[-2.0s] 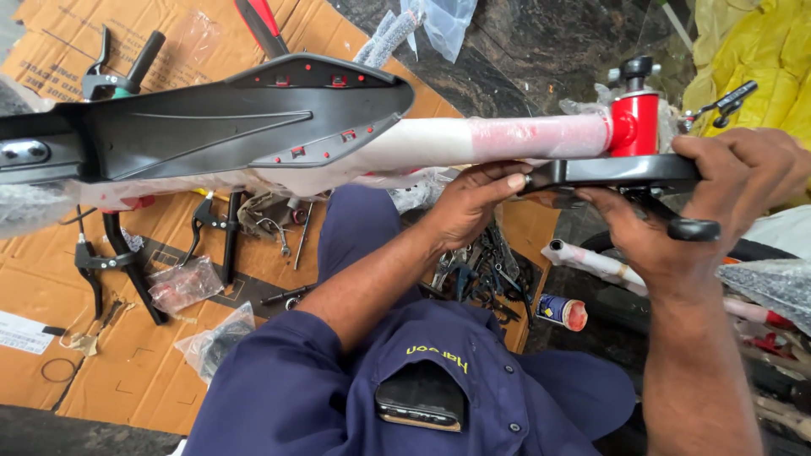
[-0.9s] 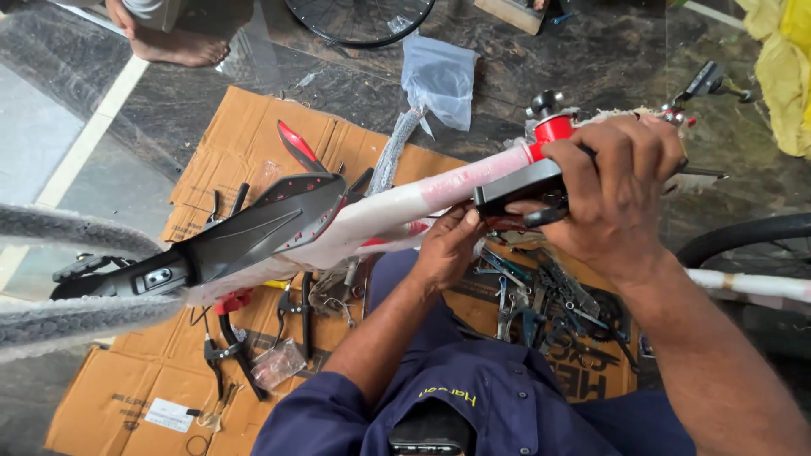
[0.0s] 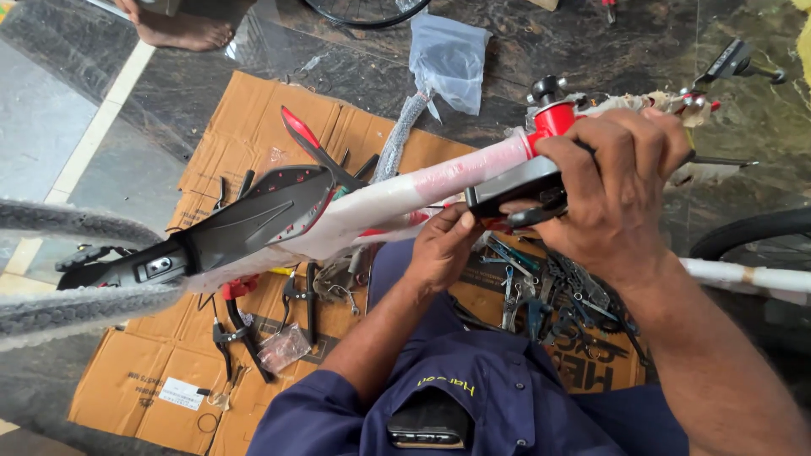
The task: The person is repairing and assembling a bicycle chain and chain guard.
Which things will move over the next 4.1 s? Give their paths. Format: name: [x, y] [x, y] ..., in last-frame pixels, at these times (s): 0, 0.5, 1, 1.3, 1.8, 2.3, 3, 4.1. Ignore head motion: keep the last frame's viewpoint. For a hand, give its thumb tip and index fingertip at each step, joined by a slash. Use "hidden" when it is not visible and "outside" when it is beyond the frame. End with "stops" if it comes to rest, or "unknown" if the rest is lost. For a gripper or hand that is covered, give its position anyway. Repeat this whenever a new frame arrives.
black plastic chain guard: [530, 181] [527, 182] [530, 194] [521, 189] [522, 195] [513, 190] [522, 175] [521, 178]
left hand: [467, 216]/[487, 205] [468, 216]/[487, 199] [470, 222]/[489, 211] [464, 219]/[482, 204] [464, 222]/[477, 202] [457, 217]/[473, 198] [466, 209]/[462, 201] [453, 213]/[457, 194]
right hand: [494, 201]/[545, 145] [492, 206]/[546, 145] [492, 216]/[544, 153] [483, 212]/[538, 153] [480, 210]/[538, 153] [477, 213]/[530, 153] [499, 190]/[542, 145] [492, 194]/[541, 149]

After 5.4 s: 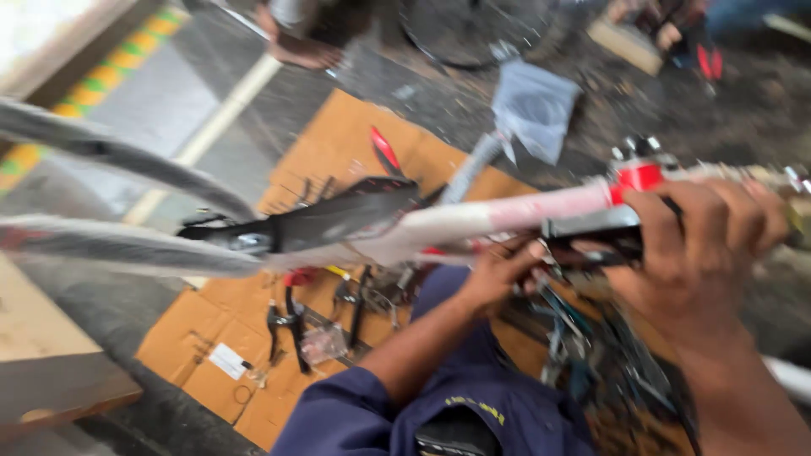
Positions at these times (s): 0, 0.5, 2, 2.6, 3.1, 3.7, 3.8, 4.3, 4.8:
left hand: [538, 250]/[548, 236] [533, 249]/[546, 249] [542, 254]/[540, 242] stops
right hand: [601, 234]/[631, 198] [598, 229]/[628, 201] [594, 239]/[627, 203] [604, 238]/[621, 202] [591, 240]/[620, 207] [578, 241]/[614, 205] [579, 241]/[615, 204] [580, 240]/[619, 205] [595, 229]/[621, 198]

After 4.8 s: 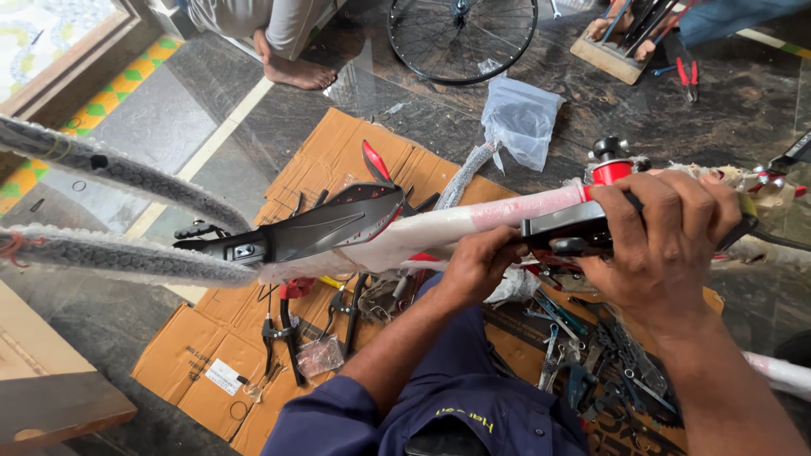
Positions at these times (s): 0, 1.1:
right hand: [576, 223]/[599, 190] [560, 232]/[595, 195]

